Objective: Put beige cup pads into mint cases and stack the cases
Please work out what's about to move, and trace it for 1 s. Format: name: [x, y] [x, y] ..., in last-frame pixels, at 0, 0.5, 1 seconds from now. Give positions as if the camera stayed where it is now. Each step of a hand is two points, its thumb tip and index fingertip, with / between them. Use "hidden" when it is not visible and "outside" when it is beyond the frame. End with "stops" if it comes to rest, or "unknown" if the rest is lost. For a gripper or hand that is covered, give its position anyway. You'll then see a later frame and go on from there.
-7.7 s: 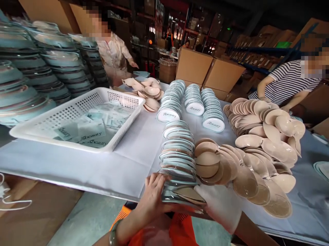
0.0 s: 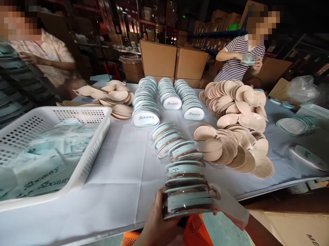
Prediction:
mint case with clear cover: [188, 201] [194, 195] [196, 190]
right hand: [208, 202]/[203, 192] [188, 206]/[179, 201] [204, 153]/[201, 138]

